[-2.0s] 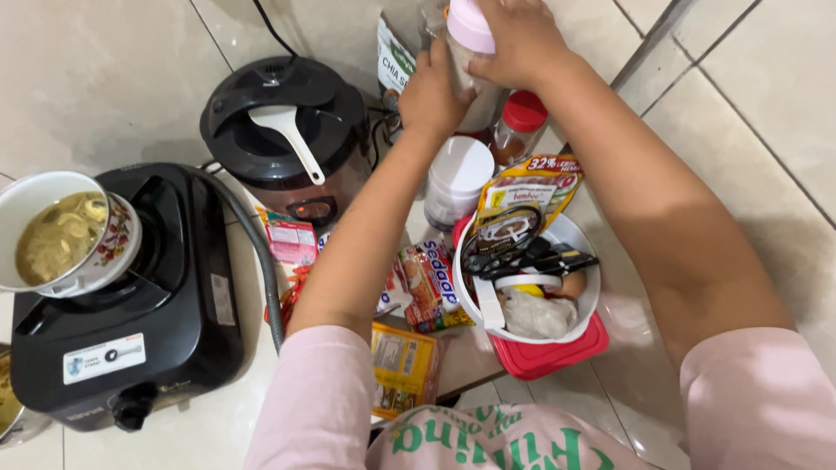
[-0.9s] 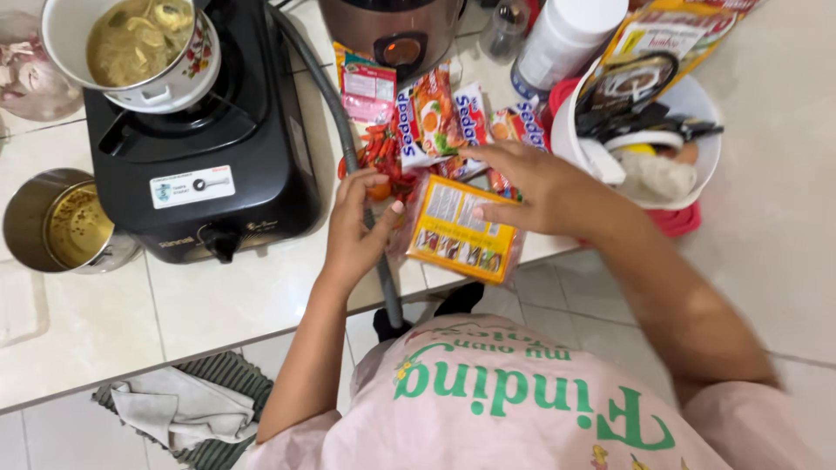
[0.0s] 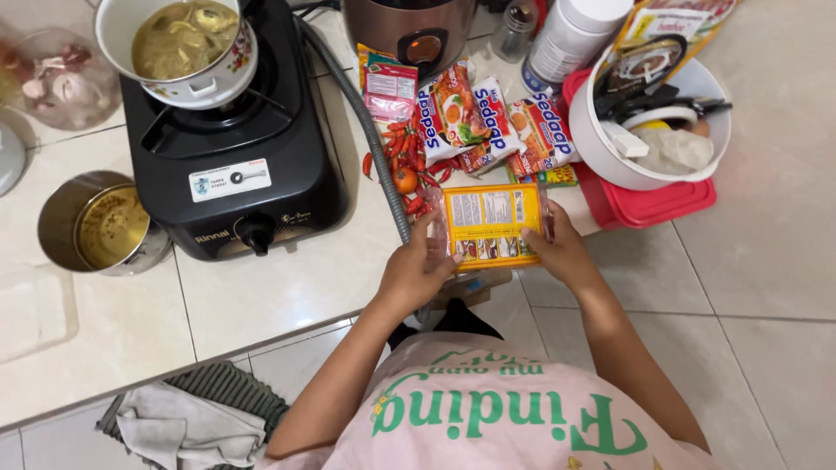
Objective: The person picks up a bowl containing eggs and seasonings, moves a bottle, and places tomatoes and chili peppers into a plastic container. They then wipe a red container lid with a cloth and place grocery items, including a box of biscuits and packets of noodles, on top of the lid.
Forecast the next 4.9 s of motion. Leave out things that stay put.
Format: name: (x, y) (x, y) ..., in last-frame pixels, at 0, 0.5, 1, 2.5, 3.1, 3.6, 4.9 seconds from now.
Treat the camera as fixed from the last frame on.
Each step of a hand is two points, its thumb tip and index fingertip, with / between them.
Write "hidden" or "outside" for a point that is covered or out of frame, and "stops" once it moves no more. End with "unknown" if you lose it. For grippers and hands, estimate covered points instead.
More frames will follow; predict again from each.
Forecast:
yellow sausage packet: (491, 226) (469, 227) (469, 227) (469, 227) (469, 227) (469, 227) (456, 235)
clear rectangular plastic container: (33, 311) (33, 311) (33, 311) (33, 311) (33, 311) (75, 312) (339, 265)
left hand: (459, 260)/(432, 212) (314, 275)/(301, 263) (117, 327)/(110, 319) outside outside outside (272, 277)/(257, 243)
right hand: (524, 231)/(540, 201) (441, 234)/(439, 174) (284, 264)/(269, 217) (64, 217)/(80, 222) (56, 277)/(70, 271) (82, 321)/(84, 276) (459, 282)/(448, 197)

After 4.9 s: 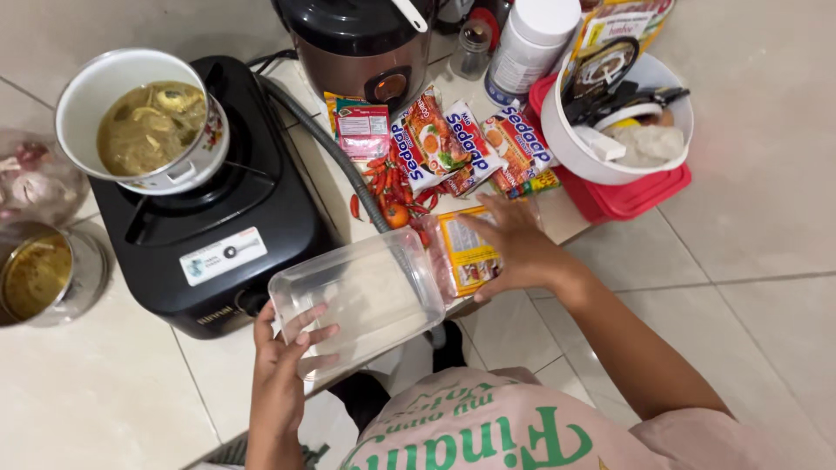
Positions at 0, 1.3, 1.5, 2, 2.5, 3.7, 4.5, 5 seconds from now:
yellow sausage packet: (468, 252) (365, 304) (273, 373) (184, 377) (175, 396) stops
clear rectangular plastic container: (358, 300) (150, 372) outside (108, 454) (304, 340) (415, 262) (411, 248) (380, 238)
Sedaap instant noodle packet: (426, 141) (426, 141) (426, 141) (426, 141) (426, 141) (426, 141) (426, 141) (440, 160)
Sedaap instant noodle packet: (472, 150) (472, 150) (472, 150) (472, 150) (472, 150) (496, 150) (537, 227) (529, 229)
left hand: (305, 331)/(282, 297) outside/(62, 457) outside outside (227, 394)/(211, 352) (369, 302)/(347, 282) (366, 274)/(350, 252) (335, 285)/(317, 259)
right hand: (485, 301)/(462, 220) (372, 386)/(285, 310) outside/(163, 400) outside/(46, 425) (410, 259)/(413, 247) (487, 180)/(484, 188) (570, 227)/(563, 245) (467, 219)/(474, 171)

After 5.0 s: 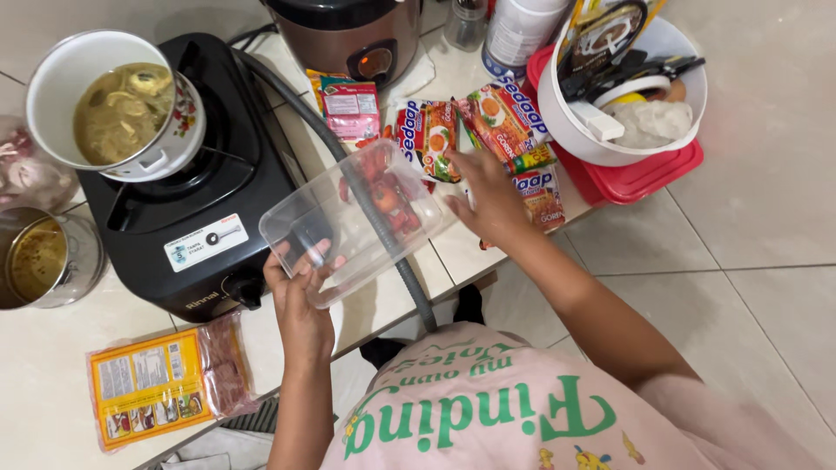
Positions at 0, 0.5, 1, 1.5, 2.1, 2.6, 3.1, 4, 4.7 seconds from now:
clear rectangular plastic container: (355, 222) (345, 255) (364, 233) (329, 249) (311, 271) (335, 267) (320, 277) (306, 293) (319, 291)
Sedaap instant noodle packet: (426, 138) (418, 136) (492, 99) (496, 98) (496, 112) stops
small red tomato: (387, 200) (387, 200) (387, 200) (389, 198) (391, 195) (368, 247) (353, 236) (333, 251) (348, 248)
bunch of red chili peppers: (379, 176) (379, 176) (379, 176) (379, 176) (379, 176) (379, 176) (394, 172) (412, 172) (411, 189)
left hand: (303, 271)/(288, 244) (295, 301)/(280, 277) (306, 277)/(292, 252) (280, 296)/(260, 273) (265, 320)/(242, 299) (301, 307)/(274, 285) (275, 330)/(250, 301) (264, 355)/(231, 328) (276, 346)/(244, 318)
right hand: (447, 202)/(452, 151) (436, 157)/(419, 134) (495, 140)/(481, 115) (465, 164)/(470, 112) (392, 213)/(377, 181) (366, 269)/(343, 215) (387, 165)/(376, 136) (364, 201)/(350, 169) (399, 228)/(386, 172)

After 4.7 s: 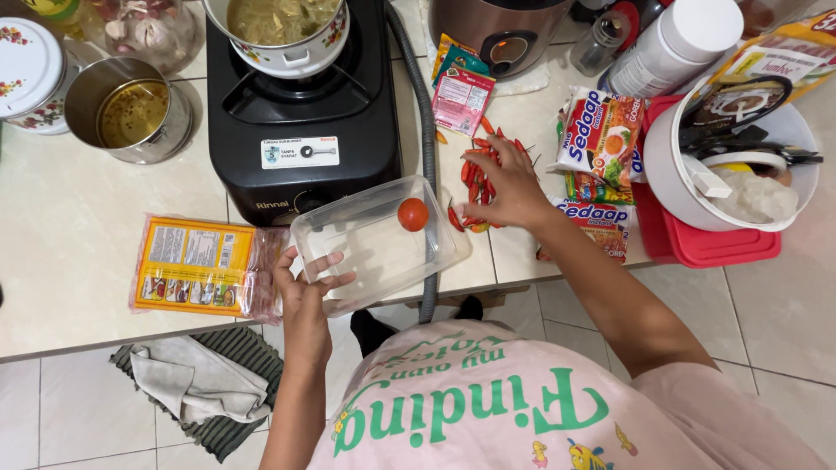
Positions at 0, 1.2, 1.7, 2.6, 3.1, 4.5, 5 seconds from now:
clear rectangular plastic container: (376, 244) (411, 243) (408, 241) (394, 238) (390, 237) (388, 234) (368, 237)
small red tomato: (413, 214) (443, 220) (438, 216) (428, 208) (423, 207) (421, 204) (402, 204)
bunch of red chili peppers: (483, 180) (489, 175) (499, 174) (478, 166) (467, 165) (399, 241) (385, 241)
left hand: (325, 280)/(300, 246) (360, 273)/(337, 240) (366, 268)/(348, 231) (341, 273)/(321, 235) (337, 275)/(314, 237) (337, 274)/(317, 236) (321, 280)/(296, 242)
right hand: (461, 213)/(467, 156) (496, 153)/(492, 142) (430, 244)/(426, 206) (488, 185)/(497, 145) (445, 178)/(470, 138) (487, 194)/(506, 160) (448, 217)/(479, 176)

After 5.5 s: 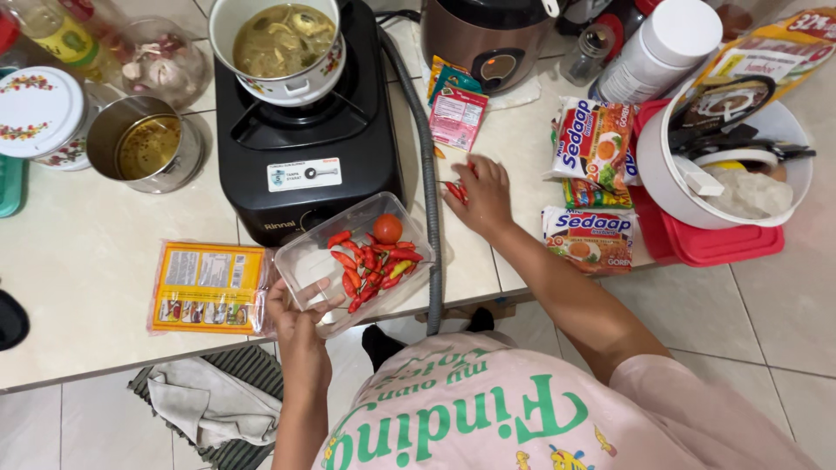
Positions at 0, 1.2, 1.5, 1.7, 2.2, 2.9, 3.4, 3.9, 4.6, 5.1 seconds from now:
clear rectangular plastic container: (355, 262) (365, 256) (372, 252) (373, 252) (382, 256) (397, 253) (371, 257) (375, 260) (395, 263) (387, 255)
small red tomato: (387, 228) (395, 220) (404, 219) (405, 220) (411, 223) (407, 222) (404, 221) (405, 226) (415, 224) (421, 223)
bunch of red chili peppers: (372, 265) (380, 259) (387, 256) (389, 257) (395, 259) (411, 259) (389, 257) (391, 262) (411, 265) (407, 259)
left hand: (314, 310)/(290, 274) (326, 299)/(299, 266) (331, 295)/(306, 262) (334, 295)/(307, 263) (340, 295)/(314, 262) (365, 290)/(343, 255) (326, 301)/(305, 265) (329, 305)/(306, 269) (359, 297)/(336, 262) (341, 295)/(323, 260)
right hand: (442, 199)/(455, 165) (442, 197)/(451, 179) (447, 195)/(458, 187) (450, 194)/(456, 186) (457, 188)/(467, 186) (409, 255)/(418, 235) (460, 220)/(485, 178) (452, 206)/(466, 201) (411, 241)/(422, 221) (492, 225)/(490, 200)

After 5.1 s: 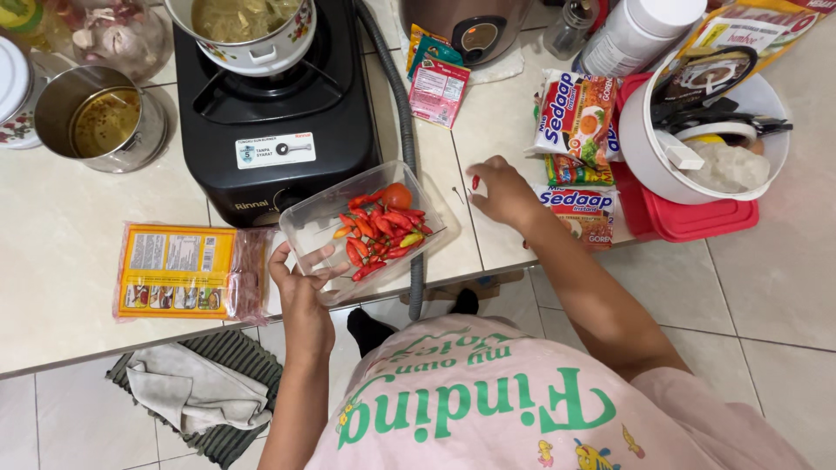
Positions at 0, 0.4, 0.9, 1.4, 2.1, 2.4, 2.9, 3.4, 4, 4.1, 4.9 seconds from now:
clear rectangular plastic container: (362, 232) (362, 234) (360, 238) (367, 243) (376, 242) (369, 242) (347, 257) (351, 252) (393, 279) (384, 283) (376, 286)
small red tomato: (396, 197) (394, 198) (391, 201) (395, 207) (394, 205) (394, 204) (366, 217) (371, 215) (436, 262) (430, 266) (425, 278)
bunch of red chili peppers: (381, 235) (379, 235) (377, 238) (381, 244) (389, 243) (380, 241) (360, 254) (362, 250) (402, 284) (392, 288) (381, 293)
bunch of pink, teal and yellow seasoning sachets: (436, 81) (436, 81) (436, 81) (436, 81) (436, 81) (436, 81) (433, 85) (421, 77) (314, 255) (304, 250) (311, 260)
left hand: (315, 275)/(294, 240) (314, 277)/(292, 242) (311, 283)/(287, 247) (320, 287)/(295, 252) (333, 284)/(309, 249) (322, 291)/(297, 257) (309, 312)/(279, 281) (312, 308)/(280, 274) (315, 286)/(320, 251) (304, 284)/(308, 243) (298, 302)/(313, 247)
right hand: (471, 198)/(469, 172) (476, 201)/(471, 195) (458, 185)/(459, 186) (454, 180)/(457, 178) (411, 238)/(399, 228) (458, 109)/(460, 104) (445, 79)/(449, 75) (437, 72)/(440, 68) (333, 225)/(328, 219) (323, 224)/(318, 220) (335, 244)/(321, 237)

